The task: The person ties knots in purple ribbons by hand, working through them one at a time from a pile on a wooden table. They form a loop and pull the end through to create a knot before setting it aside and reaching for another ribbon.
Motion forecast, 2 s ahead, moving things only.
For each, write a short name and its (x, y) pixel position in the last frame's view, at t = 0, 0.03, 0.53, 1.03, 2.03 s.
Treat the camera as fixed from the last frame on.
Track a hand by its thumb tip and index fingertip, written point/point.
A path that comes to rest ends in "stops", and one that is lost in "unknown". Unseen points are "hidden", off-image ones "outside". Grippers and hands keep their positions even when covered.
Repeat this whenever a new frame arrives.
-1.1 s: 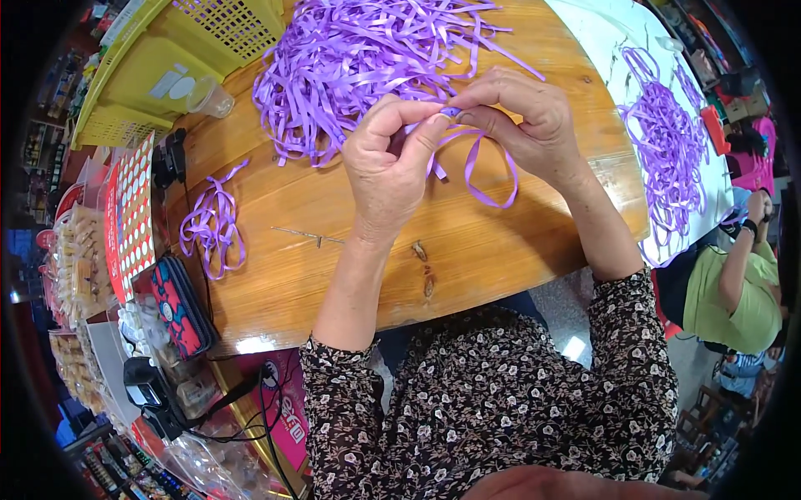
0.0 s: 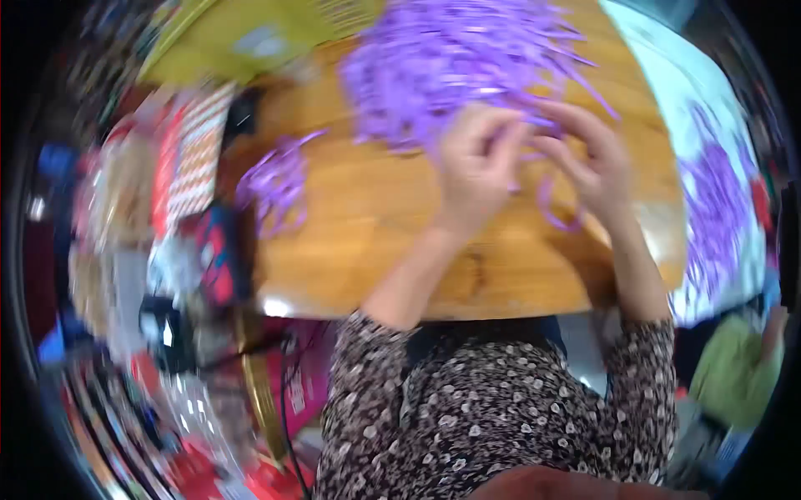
purple ribbon strand: (547, 187) (540, 192) (563, 185) (574, 174) (563, 182)
left hand: (508, 129)/(508, 127) (513, 130)/(511, 129) (541, 131)/(533, 134) (572, 116)/(561, 110) (566, 115)/(562, 102)
right hand: (545, 146)/(541, 109) (545, 143)/(540, 107) (583, 126)/(573, 106) (600, 114)/(586, 106) (560, 127)/(553, 97)

